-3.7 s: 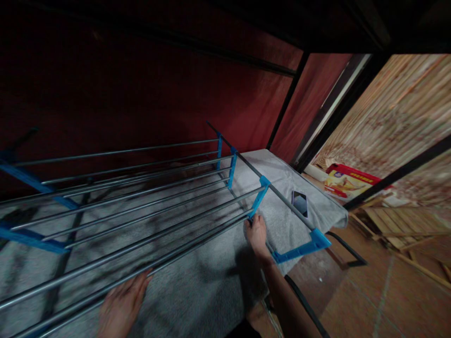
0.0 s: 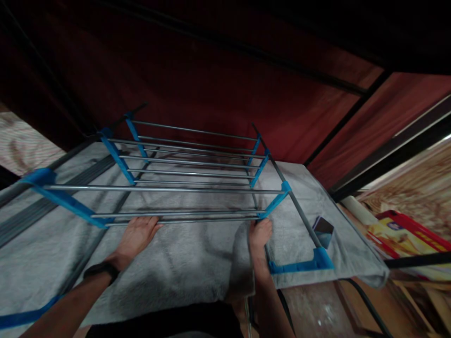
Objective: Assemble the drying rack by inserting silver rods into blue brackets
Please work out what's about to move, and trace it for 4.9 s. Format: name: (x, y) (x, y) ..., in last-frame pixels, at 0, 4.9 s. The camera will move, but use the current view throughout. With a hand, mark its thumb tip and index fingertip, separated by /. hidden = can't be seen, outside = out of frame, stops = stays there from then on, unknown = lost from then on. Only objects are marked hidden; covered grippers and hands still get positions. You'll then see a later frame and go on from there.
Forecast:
right hand: (256, 220)/(261, 220) (225, 248)/(222, 237)

